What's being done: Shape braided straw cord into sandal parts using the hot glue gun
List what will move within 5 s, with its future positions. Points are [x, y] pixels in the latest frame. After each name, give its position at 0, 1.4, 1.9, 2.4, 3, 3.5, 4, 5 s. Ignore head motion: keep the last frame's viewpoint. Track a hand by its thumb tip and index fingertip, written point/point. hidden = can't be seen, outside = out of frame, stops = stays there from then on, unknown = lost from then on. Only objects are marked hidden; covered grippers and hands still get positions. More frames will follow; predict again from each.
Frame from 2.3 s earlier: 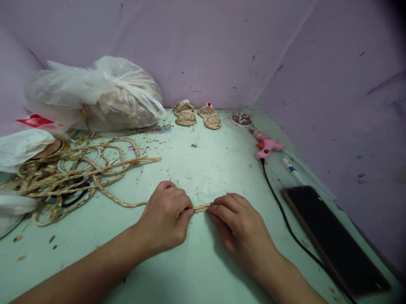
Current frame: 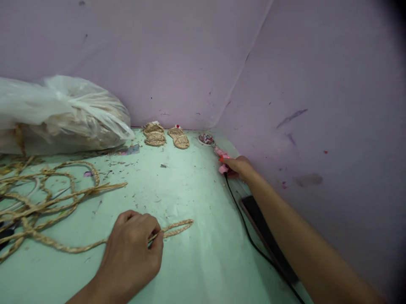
pink hot glue gun: [223, 160] hidden [219, 208] [214, 226] [204, 231] [204, 231] [211, 225] [206, 225]
braided straw cord: [167, 231] hidden [160, 222] stops

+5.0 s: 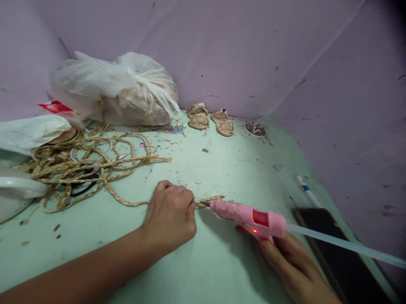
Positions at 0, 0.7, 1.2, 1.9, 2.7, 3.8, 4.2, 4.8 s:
pink hot glue gun: [254, 221] [247, 223] [245, 223] [248, 220] [247, 217] [277, 198] [254, 179] [238, 176]
braided straw cord: [200, 203] [199, 203] [199, 203] [199, 204] [198, 203] [202, 203] [125, 204] [125, 204]
left hand: [189, 204]/[190, 212] [189, 203]/[190, 211] [188, 203]/[190, 211] [188, 204]/[190, 212] [189, 203]/[190, 211] [192, 205]/[193, 206] [182, 184]/[190, 175] [201, 180]/[192, 155]
right hand: [258, 240]/[246, 226] [255, 241]/[238, 226] [254, 240]/[240, 232] [256, 238]/[242, 234] [256, 234]/[239, 225] [289, 210]/[257, 216] [264, 189]/[244, 201] [246, 189]/[223, 197]

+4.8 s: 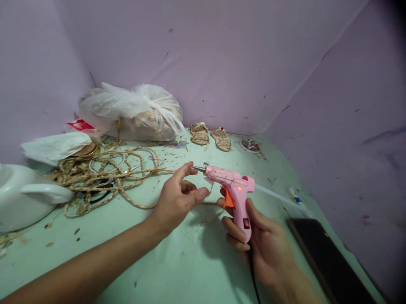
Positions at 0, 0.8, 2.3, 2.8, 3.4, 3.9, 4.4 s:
pink hot glue gun: [236, 186] [231, 190] [240, 188] [267, 194] [244, 181] [239, 181] [239, 181]
braided straw cord: [147, 207] [147, 207] [147, 207] [207, 202] [207, 204] [208, 206] [212, 208]
left hand: [205, 189]/[197, 168] [199, 186]/[198, 193] unknown
right hand: [242, 197]/[224, 204] [240, 201]/[220, 212] [248, 200]/[235, 211] [271, 204]/[252, 204] [247, 185]/[240, 188] [222, 207]/[215, 206] [223, 208]/[218, 211]

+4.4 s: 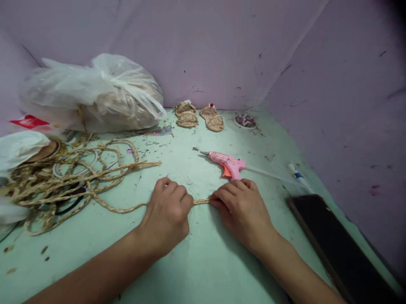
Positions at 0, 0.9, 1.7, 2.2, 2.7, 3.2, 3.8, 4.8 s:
braided straw cord: [200, 202] [205, 205] [204, 213] [208, 226] [207, 219] [210, 213] [208, 199] [219, 218]
left hand: [185, 203]/[189, 209] [188, 203]/[191, 207] [199, 221]/[202, 213] [193, 224]/[189, 236] [192, 220]/[194, 227] [199, 220]/[196, 228] [191, 197]/[181, 209] [198, 208]/[188, 216]
right hand: [215, 198]/[210, 201] [222, 202]/[218, 205] [217, 213]/[210, 215] [217, 222]/[219, 225] [221, 214]/[221, 214] [224, 201]/[218, 196] [232, 198]/[221, 185] [239, 194]/[231, 204]

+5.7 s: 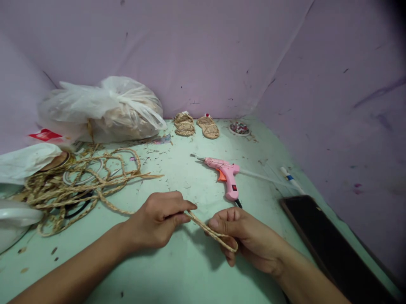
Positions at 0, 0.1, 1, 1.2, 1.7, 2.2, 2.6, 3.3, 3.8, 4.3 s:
braided straw cord: [202, 225] [202, 224] [204, 203] [203, 210] [201, 213] [200, 218] [202, 218] [199, 223] [187, 216] [187, 215]
left hand: [188, 215]/[197, 214] [187, 214]/[195, 217] [186, 205]/[191, 210] [188, 210]/[192, 217] [192, 213]/[193, 217] [190, 214]/[194, 219] [197, 218]/[205, 226] [191, 227]/[192, 230] [169, 210]/[163, 219] [171, 208]/[162, 217]
right hand: [206, 221]/[216, 239] [207, 217]/[217, 236] [220, 201]/[218, 198] [217, 211]/[211, 207] [210, 216]/[203, 220] [211, 220]/[207, 230] [210, 220]/[204, 229] [204, 225]/[200, 230] [206, 220]/[203, 229] [206, 220]/[202, 228]

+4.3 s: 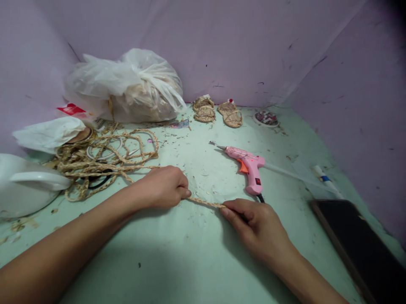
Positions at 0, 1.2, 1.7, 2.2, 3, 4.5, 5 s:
braided straw cord: [204, 202] [204, 219] [202, 214] [209, 211] [224, 207] [235, 215] [237, 200]
left hand: [188, 192]/[178, 200] [172, 206]/[167, 213] [182, 204]/[175, 210] [189, 200]/[182, 206] [206, 201]/[204, 211] [223, 205]/[227, 216] [217, 212]/[212, 223]
right hand: [224, 209]/[219, 217] [248, 247]/[253, 249] [235, 216]/[222, 217] [225, 224]/[223, 242] [253, 209]/[244, 209] [241, 222]/[226, 221] [268, 189]/[257, 186]

